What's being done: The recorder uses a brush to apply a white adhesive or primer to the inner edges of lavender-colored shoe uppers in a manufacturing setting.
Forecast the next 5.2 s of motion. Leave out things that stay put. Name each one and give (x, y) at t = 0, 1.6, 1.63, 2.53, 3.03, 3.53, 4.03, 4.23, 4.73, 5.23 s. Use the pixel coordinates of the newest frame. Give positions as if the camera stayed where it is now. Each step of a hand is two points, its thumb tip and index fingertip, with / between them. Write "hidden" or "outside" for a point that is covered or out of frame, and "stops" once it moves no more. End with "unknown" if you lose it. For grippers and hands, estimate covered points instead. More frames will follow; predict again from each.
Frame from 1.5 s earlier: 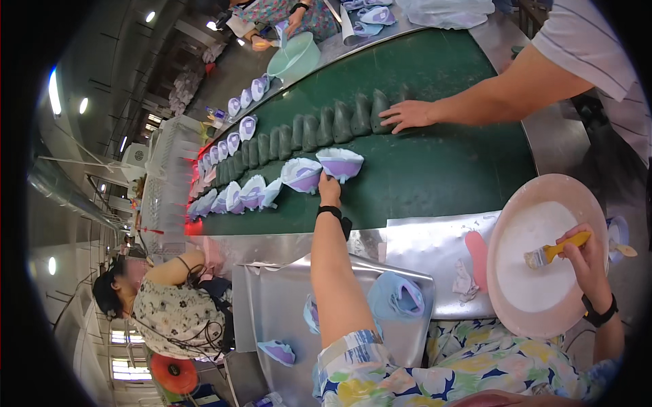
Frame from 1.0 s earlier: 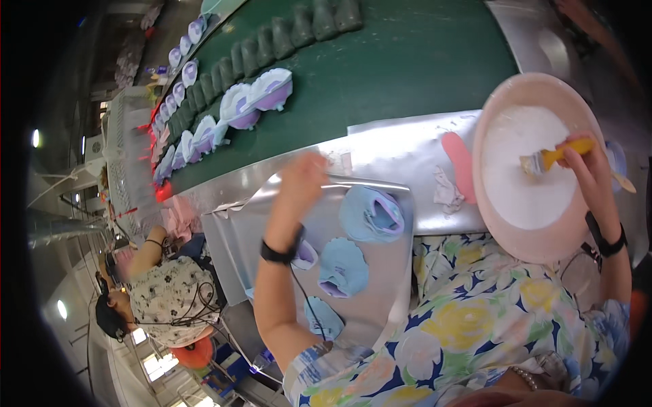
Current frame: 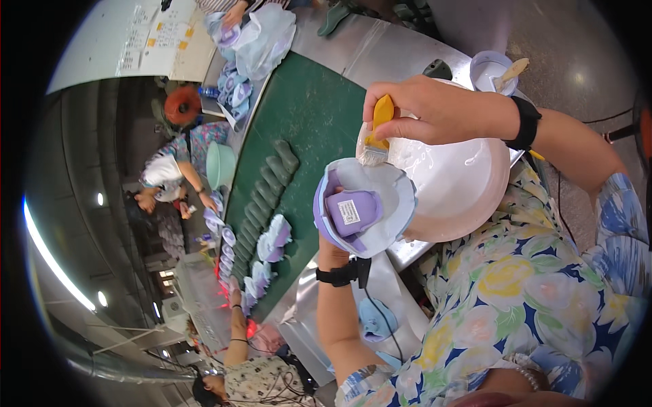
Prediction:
yellow-handled glue brush: (379, 130) (397, 161) (398, 159) (376, 157) (419, 152) (423, 144) (439, 152) (445, 157) (447, 165) (439, 168)
lavender and blue shoe upper: (364, 207) (392, 223) (395, 223) (328, 217) (264, 246) (277, 228) stops
lavender and blue shoe upper: hidden hidden hidden (285, 219) (285, 219) (285, 219) (285, 219) (304, 180) (299, 277) (323, 308)
lavender and blue shoe upper: hidden hidden hidden (304, 197) (304, 197) (304, 197) (304, 197) (319, 155) (331, 273) (334, 278)
lavender and blue shoe upper: hidden hidden hidden (324, 185) (324, 185) (324, 185) (324, 185) (329, 166) (319, 197) (319, 197)
left hand: (325, 193)/(335, 178) (371, 206)/(378, 192) (370, 206)/(377, 192) (318, 222)/(320, 215) (276, 235)/(279, 227) (290, 231)/(284, 227) (329, 178)/(305, 184) (335, 171)/(325, 176) (323, 292)/(312, 289) (358, 190)/(349, 178)
right hand: (382, 135)/(379, 119) (394, 174)/(396, 158) (394, 170)/(396, 155) (383, 161)/(378, 147) (430, 137)/(424, 128) (427, 128)/(426, 122) (444, 139)/(440, 131) (452, 145)/(448, 136) (453, 150)/(449, 143) (443, 159)/(443, 147)

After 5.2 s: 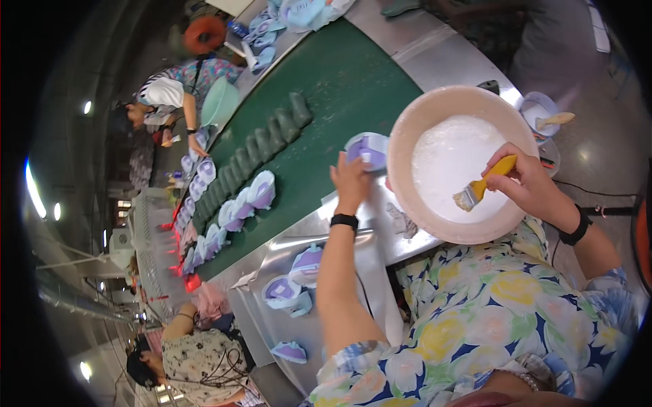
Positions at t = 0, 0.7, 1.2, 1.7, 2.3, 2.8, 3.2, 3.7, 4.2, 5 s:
yellow-handled glue brush: (484, 183) (445, 193) (489, 122) (498, 97) (478, 145) (488, 154) (481, 135) (471, 160) (463, 130) (450, 150)
lavender and blue shoe upper: (369, 152) (384, 200) (383, 178) (465, 143) (492, 140) (465, 197) (445, 188) (423, 178) (298, 171) (267, 182)
lavender and blue shoe upper: hidden (362, 165) (362, 165) (362, 165) (362, 165) (362, 165) (362, 165) (362, 165) (362, 165) (335, 154)
left hand: (366, 175)/(363, 159) (368, 208)/(370, 189) (334, 195)/(329, 172) (381, 169)/(364, 139) (400, 157)/(383, 139) (394, 164)/(418, 154) unknown
right hand: (492, 176)/(494, 165) (449, 201)/(448, 189) (492, 123)/(489, 112) (493, 101)/(498, 91) (480, 126)/(481, 136) (495, 168)/(493, 149) (480, 139)/(481, 126) (475, 173)/(471, 159) (478, 121)/(473, 113) (449, 151)/(453, 143)

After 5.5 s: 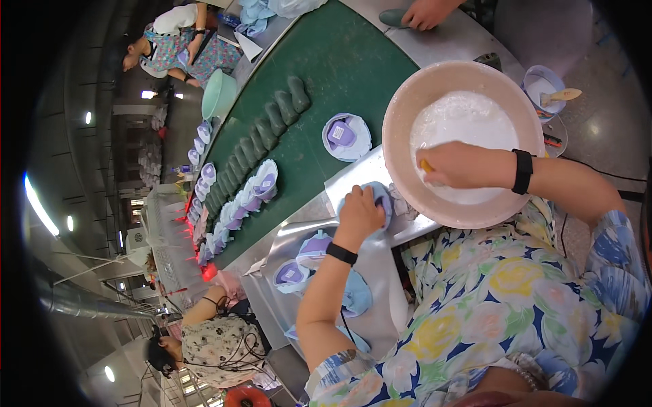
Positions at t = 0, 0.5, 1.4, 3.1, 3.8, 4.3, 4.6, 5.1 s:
yellow-handled glue brush: (426, 165) (462, 98) (472, 124) (476, 143) (458, 122) (448, 172) (489, 116) (474, 82)
lavender and blue shoe upper: (369, 209) (352, 179) (365, 140) (297, 162) (267, 172) stops
lavender and blue shoe upper: (346, 136) (346, 136) (346, 136) (346, 136) (336, 142) (377, 183) (330, 169) (421, 158)
left hand: (370, 201)/(366, 196) (340, 173)/(342, 152) (356, 158)/(328, 142) (293, 168)/(293, 160) (330, 150)/(317, 149) (379, 195)/(377, 179) (321, 175)/(313, 160) (387, 150)/(378, 124)
right hand: (432, 175)/(431, 163) (466, 101)/(462, 87) (471, 106)/(476, 114) (496, 144)/(492, 130) (463, 121)/(467, 112) (457, 185)/(454, 172) (488, 128)/(486, 113) (477, 88)/(474, 70)

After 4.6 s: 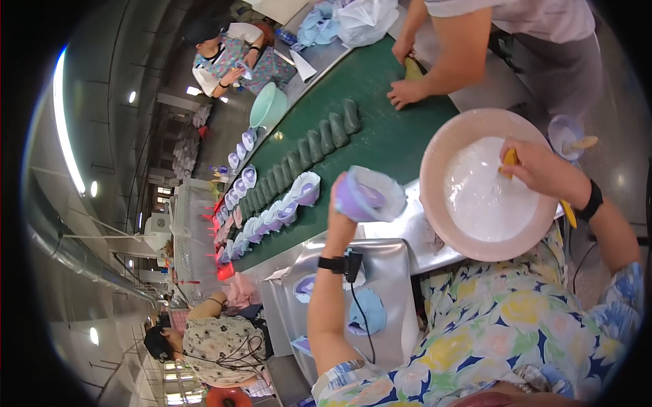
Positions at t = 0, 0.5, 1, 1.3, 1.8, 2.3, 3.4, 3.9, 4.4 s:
yellow-handled glue brush: (508, 163) (495, 132) (504, 157) (508, 163) (483, 188) (503, 158) (494, 177) (495, 180) (465, 187)
lavender and blue shoe upper: (346, 266) (346, 266) (346, 266) (346, 266) (346, 266) (346, 266) (346, 266) (351, 269) (396, 269)
lavender and blue shoe upper: (370, 194) (444, 194) (440, 173) (429, 171) (455, 231) (437, 211) (307, 191) stops
left hand: (360, 200)/(354, 185) (421, 184)/(416, 162) (418, 186)/(395, 162) (406, 177)/(395, 157) (442, 200)/(454, 191) (409, 191)/(418, 181) (309, 209)/(292, 205) (346, 275)/(341, 262) (396, 287)/(392, 267)
right hand: (507, 173)/(507, 160) (496, 138)/(496, 123) (505, 144)/(510, 149) (508, 156)/(512, 152) (485, 206)/(487, 187) (501, 167)/(502, 154) (504, 166)/(501, 158) (499, 168)/(501, 164) (466, 193)/(467, 183)

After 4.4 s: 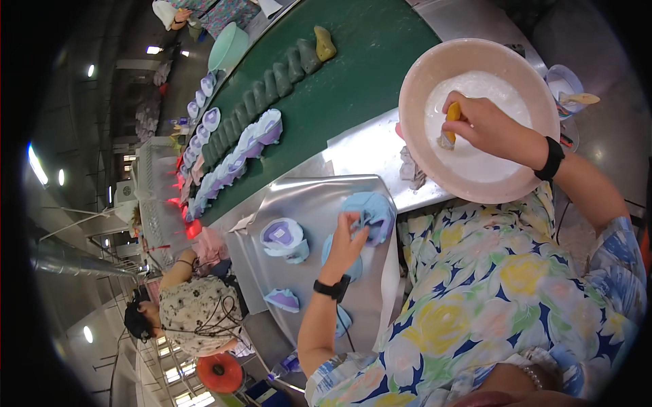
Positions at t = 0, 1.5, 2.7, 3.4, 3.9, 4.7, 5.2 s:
yellow-handled glue brush: (450, 125) (485, 108) (493, 86) (492, 105) (481, 106) (465, 111) (524, 87)
lavender and blue shoe upper: (367, 217) (422, 109) (418, 154) (283, 125) (274, 125) stops
lavender and blue shoe upper: hidden hidden (335, 93) (335, 93) (335, 93) (383, 164) (366, 141)
left hand: (367, 236)/(362, 213) (395, 118)/(372, 93) (394, 126)/(400, 112) (281, 128)/(275, 122) (324, 126)/(320, 103) (372, 166)/(375, 148) (355, 144)/(354, 135)
right hand: (451, 131)/(452, 120) (487, 92)/(490, 101) (491, 101)/(488, 89) (510, 107)/(507, 93) (492, 102)/(490, 93) (465, 115)/(468, 103) (519, 98)/(519, 85)

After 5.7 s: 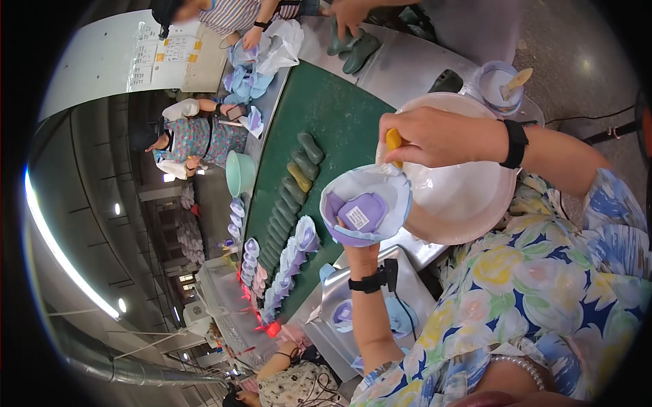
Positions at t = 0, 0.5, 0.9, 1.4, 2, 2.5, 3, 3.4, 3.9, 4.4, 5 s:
yellow-handled glue brush: (392, 146) (406, 166) (407, 162) (396, 205) (408, 166) (386, 183) (418, 168) (444, 166) (447, 162) (457, 159) (453, 163)
lavender and blue shoe upper: (366, 205) (364, 206) (364, 206) (413, 235) (399, 221) (392, 219) (313, 231) (310, 226) (298, 226) (298, 226) (259, 238)
lavender and blue shoe upper: (342, 225) (342, 225) (342, 225) (342, 225) (342, 225) (342, 225) (342, 225) (342, 225) (366, 229) (386, 232) (386, 232)
left hand: (340, 214)/(350, 198) (370, 215)/(342, 208) (356, 211)/(346, 200) (385, 221)/(400, 204) (373, 217)/(382, 202) (365, 216)/(375, 203) (321, 232)/(318, 226) (330, 231)/(327, 234) (354, 227)/(355, 211) (318, 221)/(310, 225) (306, 241)/(289, 238)
right hand: (391, 160)/(393, 142) (397, 161)/(413, 156) (404, 163)/(410, 150) (407, 219)/(399, 209) (409, 179)/(407, 167) (398, 190)/(392, 179) (419, 157)/(420, 148) (445, 153)/(446, 145) (447, 157)/(449, 146) (459, 150)/(460, 142) (457, 156)/(456, 147)

